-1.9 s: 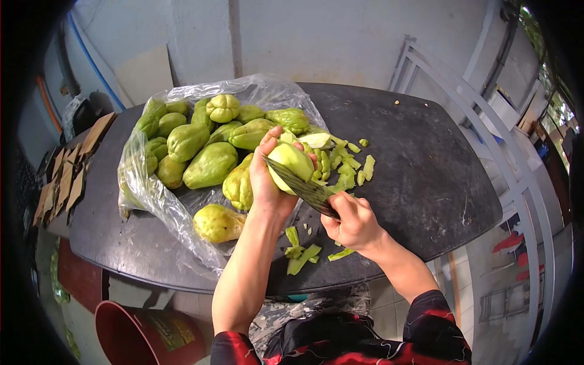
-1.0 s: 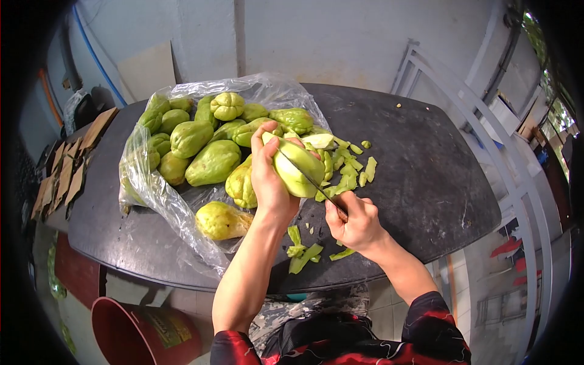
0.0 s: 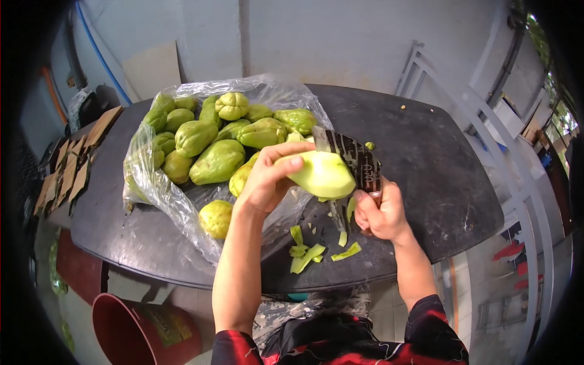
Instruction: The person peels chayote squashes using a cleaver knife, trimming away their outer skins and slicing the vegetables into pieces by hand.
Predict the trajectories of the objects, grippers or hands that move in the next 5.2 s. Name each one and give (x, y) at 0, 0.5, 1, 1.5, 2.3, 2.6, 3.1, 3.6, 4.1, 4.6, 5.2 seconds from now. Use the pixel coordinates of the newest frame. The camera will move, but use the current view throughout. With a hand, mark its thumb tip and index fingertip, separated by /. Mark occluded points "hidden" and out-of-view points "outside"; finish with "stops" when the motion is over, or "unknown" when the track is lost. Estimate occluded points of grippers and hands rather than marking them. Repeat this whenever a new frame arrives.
cleaver with wooden handle: (356, 166) (355, 164) (364, 162) (360, 167) (346, 177) (348, 176) (347, 171) (343, 163) (351, 143) (360, 131) (346, 176)
peeled chayote half: (322, 174) (324, 176) (336, 165) (336, 169) (323, 173) (324, 173) (300, 157) (298, 151) (299, 147) (326, 163) (299, 157)
peeled chayote half: hidden hidden hidden hidden hidden hidden (321, 179) (309, 245) stops
left hand: (291, 151)/(309, 145) (326, 181)/(329, 159) (329, 164)/(334, 148) (328, 159)/(343, 153) (313, 160)/(329, 155) (315, 160)/(331, 156) (285, 144)/(324, 148) (284, 134)/(286, 135) (264, 139)/(286, 131) (304, 149)/(327, 144) (278, 135)/(303, 133)
right hand: (356, 193)/(353, 189) (356, 191)/(354, 192) (358, 185)/(351, 176) (357, 186)/(352, 190) (342, 190)/(340, 197) (342, 191)/(339, 199) (349, 176)/(351, 189) (356, 154)/(354, 165) (350, 160)/(351, 161) (360, 152)/(362, 158) (356, 176)/(361, 189)

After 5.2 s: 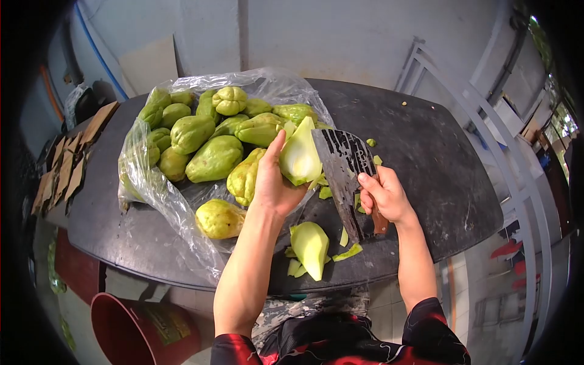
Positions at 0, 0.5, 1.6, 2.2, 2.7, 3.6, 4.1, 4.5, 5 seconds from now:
cleaver with wooden handle: (349, 175) (342, 179) (342, 177) (369, 153) (286, 201) (291, 198) (290, 190) (290, 185) (321, 158)
peeled chayote half: (300, 155) (288, 152) (308, 167) (269, 148) (245, 156) (261, 159) (281, 161) (286, 159) (295, 156)
left hand: (279, 132)/(305, 129) (261, 128)/(294, 121) (286, 144)/(309, 140) (244, 132)/(277, 118) (204, 157)/(230, 132) (221, 160)/(251, 138) (244, 162)/(276, 141) (247, 157)/(280, 137) (268, 145)/(291, 131)
right hand: (359, 175)/(364, 188) (355, 180)/(359, 193) (348, 185)/(349, 195) (371, 172)/(372, 180) (306, 217)/(313, 207) (310, 216)/(317, 209) (318, 210)/(318, 201) (317, 209)/(319, 202) (337, 183)/(342, 181)

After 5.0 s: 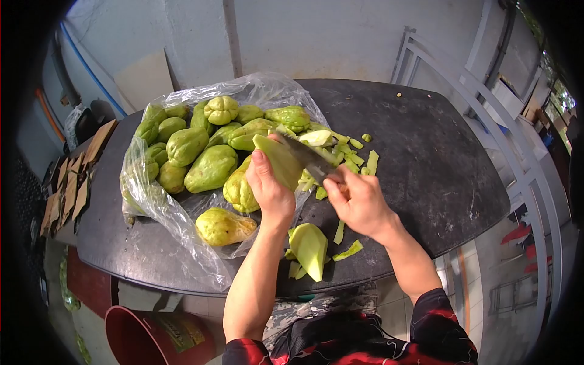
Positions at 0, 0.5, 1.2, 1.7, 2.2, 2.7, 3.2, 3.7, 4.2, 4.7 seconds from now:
cleaver with wooden handle: (308, 160) (350, 141) (390, 118) (413, 118) (417, 121) (352, 169) (356, 165) (345, 175) (347, 174) (342, 167)
peeled chayote half: (280, 161) (285, 163) (352, 150) (397, 143) (391, 150) stops
peeled chayote half: (308, 249) (308, 249) (308, 249) (315, 256) (327, 234) (298, 161) (295, 163) (289, 155) (297, 157) (308, 161)
left hand: (253, 152)/(276, 136) (260, 148)/(287, 138) (332, 161)/(331, 153) (297, 269)/(334, 238) (319, 253)/(334, 218) (276, 135)/(308, 138) (279, 134)/(311, 146) (262, 130)/(301, 135) (264, 130)/(298, 129) (274, 135)/(314, 130)
right hand: (326, 183)/(331, 181) (350, 162)/(360, 162) (368, 151)/(387, 144) (407, 140)/(420, 134) (417, 133)/(424, 134) (359, 165)/(365, 177) (363, 163)/(366, 173) (357, 177)/(363, 186) (354, 176)/(357, 185) (348, 178)/(349, 186)

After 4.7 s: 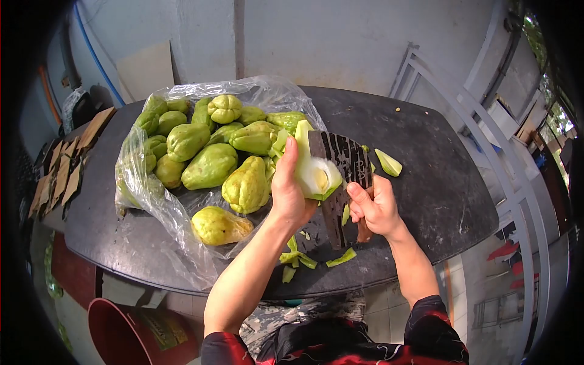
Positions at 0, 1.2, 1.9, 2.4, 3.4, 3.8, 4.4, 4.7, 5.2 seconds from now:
cleaver with wooden handle: (345, 175) (290, 181) (303, 166) (318, 167) (340, 178) (338, 178) (338, 174) (339, 170) (334, 165)
peeled chayote half: (315, 167) (269, 144) (283, 146) (283, 137) (293, 159) (293, 160) (301, 165) (309, 169) (305, 152)
left hand: (285, 139)/(322, 137) (235, 146)/(262, 122) (267, 139)/(284, 126) (290, 142)/(284, 118) (268, 133)/(294, 125) (269, 137)/(295, 128) (276, 142)/(300, 134) (287, 147)/(310, 140) (300, 144)/(300, 132)
right hand: (350, 186)/(350, 194) (316, 204)/(317, 196) (321, 190)/(326, 185) (331, 184)/(333, 180) (348, 183)/(357, 190) (344, 184)/(350, 192) (340, 183)/(346, 190) (340, 180)/(345, 189) (336, 182)/(336, 188)

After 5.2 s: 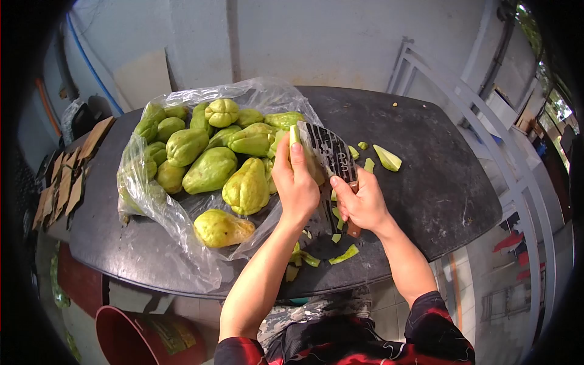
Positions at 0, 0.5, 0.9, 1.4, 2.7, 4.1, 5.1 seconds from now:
cleaver with wooden handle: (330, 162) (295, 185) (291, 184) (293, 176) (357, 131) (355, 129) (372, 135)
peeled chayote half: (301, 151) (272, 150) (271, 151) (278, 153) (320, 171) (331, 161) (372, 163)
left hand: (296, 144)/(295, 132) (245, 144)/(251, 122) (241, 155)/(253, 129) (255, 151)/(265, 128) (306, 146)/(328, 148) (315, 148)/(322, 133) (269, 205)/(243, 166)
right hand: (333, 179)/(334, 185) (318, 210)/(322, 205) (316, 212)/(317, 206) (315, 200)/(320, 196) (341, 169)/(359, 161) (324, 183)/(357, 148) (371, 178)/(390, 151)

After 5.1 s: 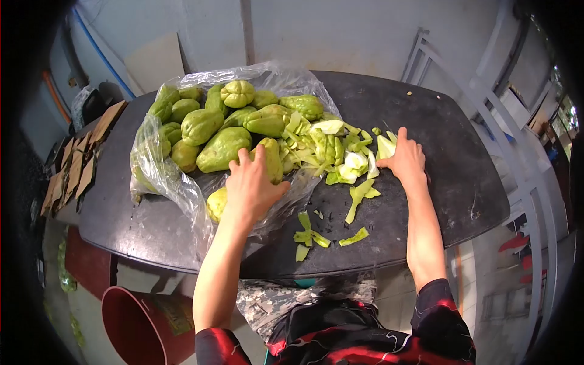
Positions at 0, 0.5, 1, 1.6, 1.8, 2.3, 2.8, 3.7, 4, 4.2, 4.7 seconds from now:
cleaver with wooden handle: (386, 120) (394, 123) (390, 164) (345, 191) (351, 189) (370, 148) (370, 141) (317, 194) (333, 168) (343, 155) (362, 138)
peeled chayote half: (385, 149) (404, 150) stops
unpeeled yellow-green chayote: (266, 161) (272, 152) (327, 147) (335, 154) (334, 162) (325, 164) (299, 142) (310, 149) (312, 154) (315, 164) (269, 168)
left hand: (283, 184)/(258, 145) (284, 170)/(255, 145) (314, 170)/(321, 137) (328, 207)/(313, 141) (328, 216)/(317, 146) (318, 189)/(312, 147) (245, 132)/(278, 124) (328, 166)/(297, 125) (328, 189)/(307, 132) (331, 192)/(308, 139) (233, 152)/(285, 130)
right hand: (383, 164)/(403, 138) (401, 144)/(404, 133) (390, 167)/(400, 171) (379, 203)/(390, 205) (374, 199)/(390, 203) (387, 172)/(394, 171) (378, 160)/(388, 169) (350, 198)/(361, 200) (363, 175)/(370, 179) (358, 165)/(365, 167) (373, 157)/(378, 159)

